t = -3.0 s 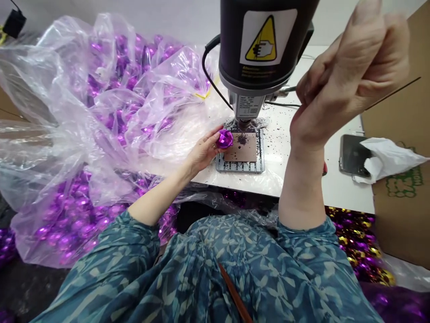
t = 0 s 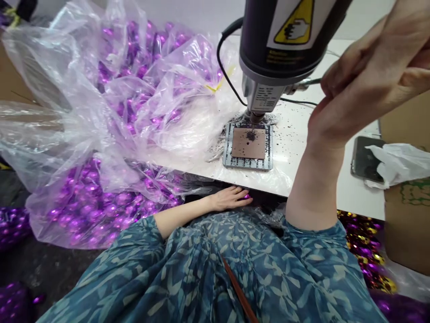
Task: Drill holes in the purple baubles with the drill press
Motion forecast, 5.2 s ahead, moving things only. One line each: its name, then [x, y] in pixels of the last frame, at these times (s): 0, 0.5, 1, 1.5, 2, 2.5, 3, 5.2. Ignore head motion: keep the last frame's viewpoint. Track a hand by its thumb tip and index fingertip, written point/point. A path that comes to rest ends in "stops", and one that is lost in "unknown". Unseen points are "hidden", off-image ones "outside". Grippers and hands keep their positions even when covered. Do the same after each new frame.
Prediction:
purple faceted bauble: hidden hidden [174, 103] [204, 104] [235, 134] [244, 134] [249, 139] [249, 200]
left hand: [246, 209]/[251, 209] [200, 116]/[203, 113] [175, 112]/[168, 104] [210, 110]/[201, 98] [234, 126]/[235, 120] [247, 142]/[242, 125] [253, 150]/[249, 131] [242, 205]/[249, 207]
right hand: outside/[361, 48] outside/[372, 59] outside/[372, 65] outside/[353, 75] outside/[350, 71] outside/[338, 64] outside/[350, 77] unknown

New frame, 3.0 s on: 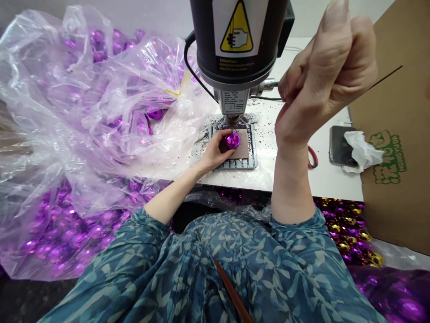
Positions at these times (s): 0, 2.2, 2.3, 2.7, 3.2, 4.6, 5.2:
purple faceted bauble: [232, 140] [240, 199] hidden hidden hidden hidden hidden
purple faceted bauble: [155, 113] [155, 113] [155, 113] hidden hidden [232, 139] [232, 140]
left hand: [237, 150]/[231, 132] [234, 206]/[241, 206] [234, 207]/[239, 203] [173, 107]/[168, 111] unknown

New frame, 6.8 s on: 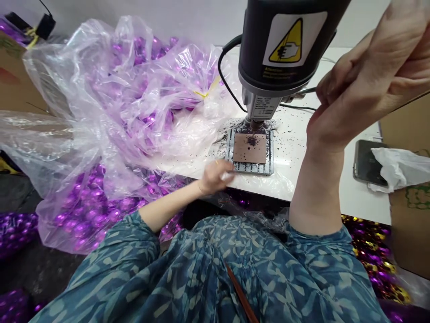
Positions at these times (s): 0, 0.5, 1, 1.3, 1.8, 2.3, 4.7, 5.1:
purple faceted bauble: hidden [196, 100] [211, 122] [233, 140] [246, 142] [250, 144] hidden hidden
drill press feed lever: [310, 91] [311, 89] [311, 91] [313, 94] [318, 96] [316, 96] [317, 81] [318, 79]
left hand: [230, 172]/[232, 166] [199, 107]/[196, 98] [207, 109]/[213, 115] [237, 144]/[233, 133] [250, 150]/[244, 136] [254, 154]/[248, 137] unknown
right hand: outside/[362, 64] outside/[359, 73] [413, 9]/[352, 72] [411, 12]/[346, 71] [413, 22]/[344, 85] [390, 45]/[325, 91] outside/[377, 34] outside/[367, 38]

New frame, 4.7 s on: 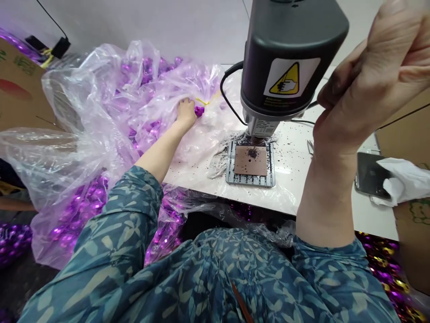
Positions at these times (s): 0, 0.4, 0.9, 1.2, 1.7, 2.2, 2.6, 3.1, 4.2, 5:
purple faceted bauble: hidden [204, 110] [208, 116] [218, 144] [234, 155] [242, 152] [247, 154] [251, 156] [252, 156] [256, 216]
drill press feed lever: [312, 105] [314, 104] [314, 104] [312, 106] [308, 109] [306, 108] [308, 109] [309, 109] [302, 124] [307, 112]
right hand: outside/[364, 70] outside/[356, 73] outside/[356, 70] outside/[363, 59] outside/[362, 58] [394, 14]/[371, 56] [384, 16]/[363, 64] [387, 22]/[361, 76] [326, 138]/[316, 153] [357, 39]/[353, 84]

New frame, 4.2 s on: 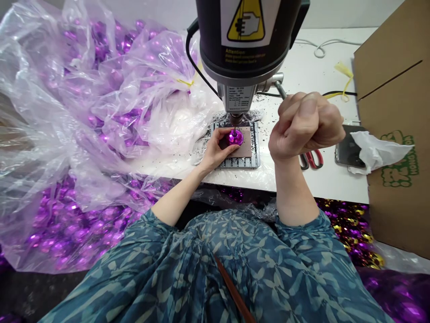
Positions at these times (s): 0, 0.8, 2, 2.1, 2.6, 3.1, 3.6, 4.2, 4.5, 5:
purple faceted bauble: [236, 137] [244, 197] hidden hidden hidden hidden hidden hidden hidden hidden
purple faceted bauble: hidden hidden [174, 64] [179, 71] [190, 87] [194, 92] [219, 132] [233, 137] stops
drill press feed lever: [281, 90] [285, 74] [286, 66] [287, 64] [286, 65] [287, 66] [284, 74] [286, 76] [285, 76] [283, 83]
left hand: [239, 147]/[231, 131] [239, 206]/[247, 210] unknown
right hand: [304, 103]/[298, 125] outside/[337, 25] unknown

